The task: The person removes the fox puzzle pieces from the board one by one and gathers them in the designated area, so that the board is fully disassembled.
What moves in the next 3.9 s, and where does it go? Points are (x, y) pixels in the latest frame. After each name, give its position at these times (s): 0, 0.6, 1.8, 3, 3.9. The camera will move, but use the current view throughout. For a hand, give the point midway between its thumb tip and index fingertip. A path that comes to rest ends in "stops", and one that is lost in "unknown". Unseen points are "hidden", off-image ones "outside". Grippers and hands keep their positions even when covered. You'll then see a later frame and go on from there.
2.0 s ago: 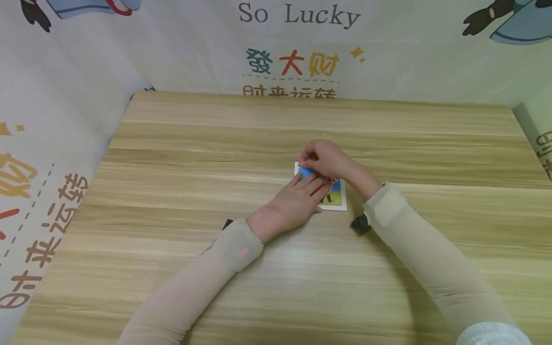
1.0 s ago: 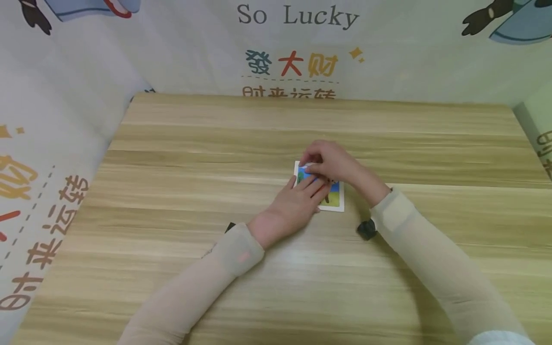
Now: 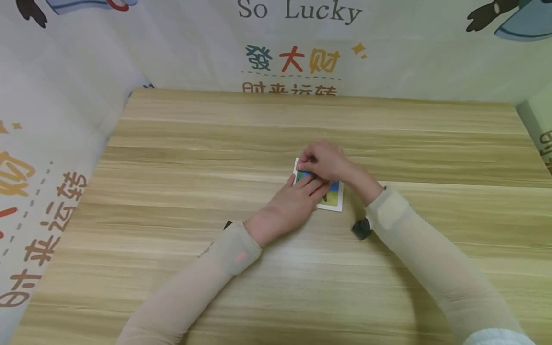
left hand: (314, 192) (313, 190) (313, 190) (313, 190) (291, 168)
right hand: (292, 165) (302, 163) (296, 167) (295, 162) (304, 176)

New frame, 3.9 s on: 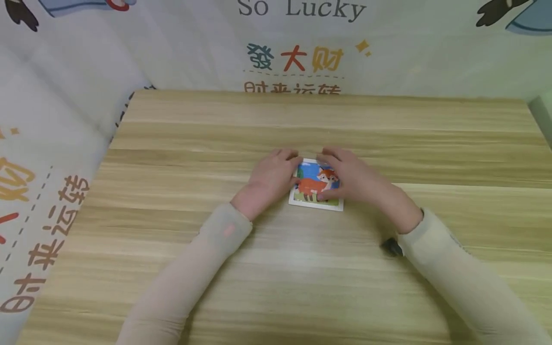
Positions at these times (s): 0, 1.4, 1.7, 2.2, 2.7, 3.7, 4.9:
blue sky and tree puzzle piece: (305, 169) (305, 169) (305, 169) (306, 169) (307, 169) (309, 168) (285, 158)
left hand: (294, 168) (292, 164) (293, 165) (294, 164) (291, 157) (294, 161) (274, 149)

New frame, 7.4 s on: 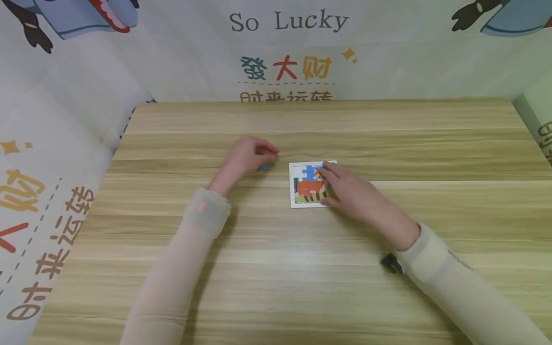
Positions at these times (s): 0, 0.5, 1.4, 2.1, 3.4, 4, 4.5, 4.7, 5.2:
white fox puzzle board: (314, 185) (314, 184) (314, 184) (314, 184) (314, 184) (315, 184) (322, 186) stops
blue puzzle piece with fox ear: (312, 172) (312, 172) (312, 172) (312, 171) (312, 167) (283, 155) (280, 162) stops
left hand: (270, 156) (289, 163) (297, 170) (297, 168) (296, 165) (269, 153) (267, 158) stops

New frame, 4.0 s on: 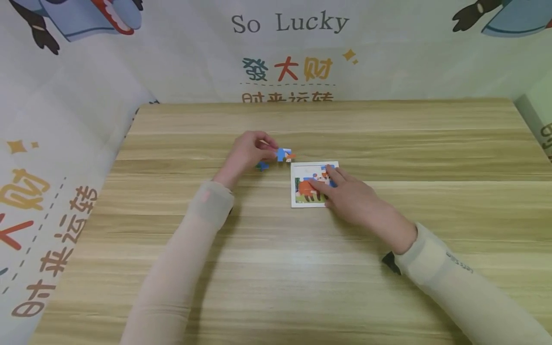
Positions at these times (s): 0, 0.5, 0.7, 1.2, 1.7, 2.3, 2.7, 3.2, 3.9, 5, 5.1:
white fox puzzle board: (316, 184) (323, 186) (326, 187) stops
fox face puzzle piece: (327, 172) (327, 172) (327, 172) (327, 172) (327, 172) (327, 172) (327, 172) (327, 172) (348, 177) stops
left hand: (271, 153) (268, 158) (268, 159) (267, 158) (275, 157) (306, 165) (322, 170) (324, 173) (326, 172) (331, 167) (332, 167)

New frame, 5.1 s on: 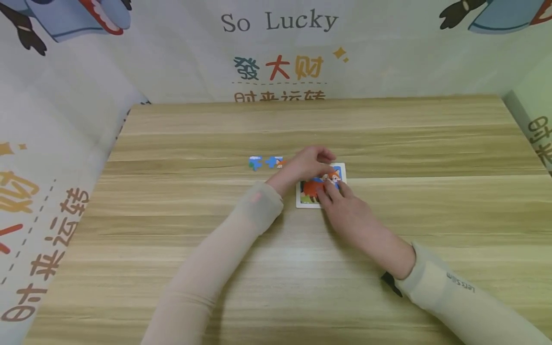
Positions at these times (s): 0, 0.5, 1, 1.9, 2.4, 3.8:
white fox puzzle board: (321, 186) (322, 186) (322, 185) (322, 185) (333, 187) (337, 188)
fox face puzzle piece: (336, 174) (335, 173) (334, 173) (323, 165) (304, 159) (297, 161)
left hand: (324, 165) (322, 165) (320, 166) (310, 157) (291, 153) (285, 154)
right hand: (317, 196) (318, 196) (321, 205) (321, 207) (332, 206) (336, 206)

